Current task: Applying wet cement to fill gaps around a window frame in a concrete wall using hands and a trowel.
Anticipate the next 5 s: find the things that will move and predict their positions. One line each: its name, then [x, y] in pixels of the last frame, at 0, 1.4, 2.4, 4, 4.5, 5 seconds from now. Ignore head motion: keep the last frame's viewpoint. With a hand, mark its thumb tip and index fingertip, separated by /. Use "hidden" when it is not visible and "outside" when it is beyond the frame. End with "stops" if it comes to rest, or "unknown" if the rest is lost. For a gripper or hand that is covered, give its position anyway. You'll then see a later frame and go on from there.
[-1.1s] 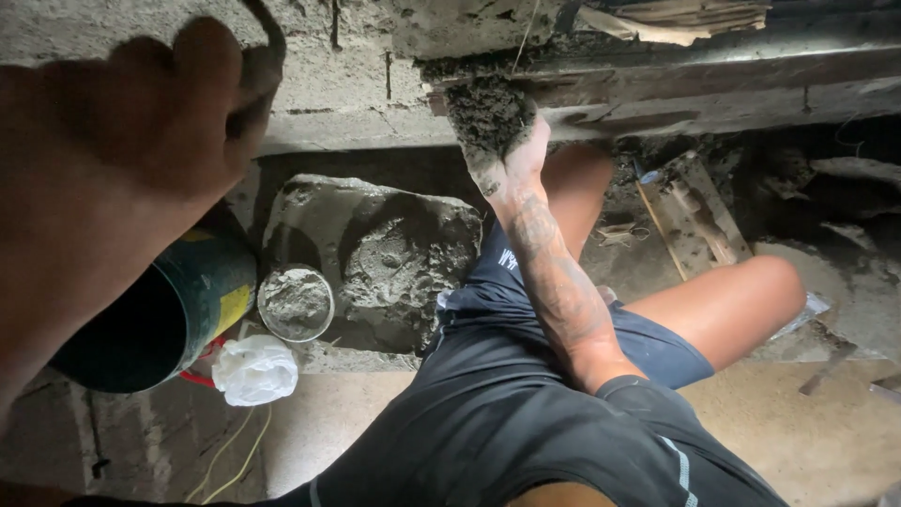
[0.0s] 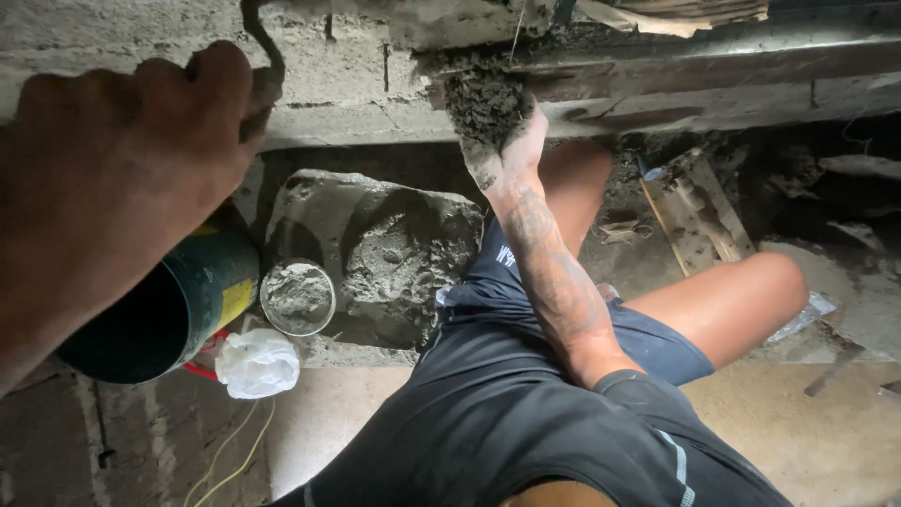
metal hand trowel: [269, 68] [289, 74] [309, 76] hidden hidden [335, 110]
left hand: [277, 106]/[183, 101] [289, 88]/[219, 72] [302, 90]/[242, 93] unknown

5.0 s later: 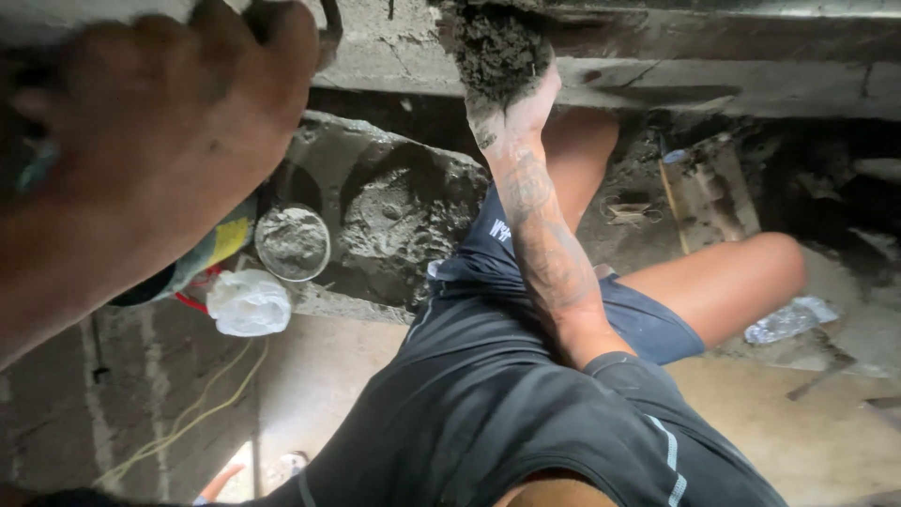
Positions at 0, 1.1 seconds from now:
metal hand trowel: [328, 35] [253, 248]
clump of wet cement: [501, 52] [459, 143]
left hand: [251, 55]/[250, 71] [271, 255]/[246, 261]
right hand: [561, 20]/[543, 2] [488, 107]/[458, 110]

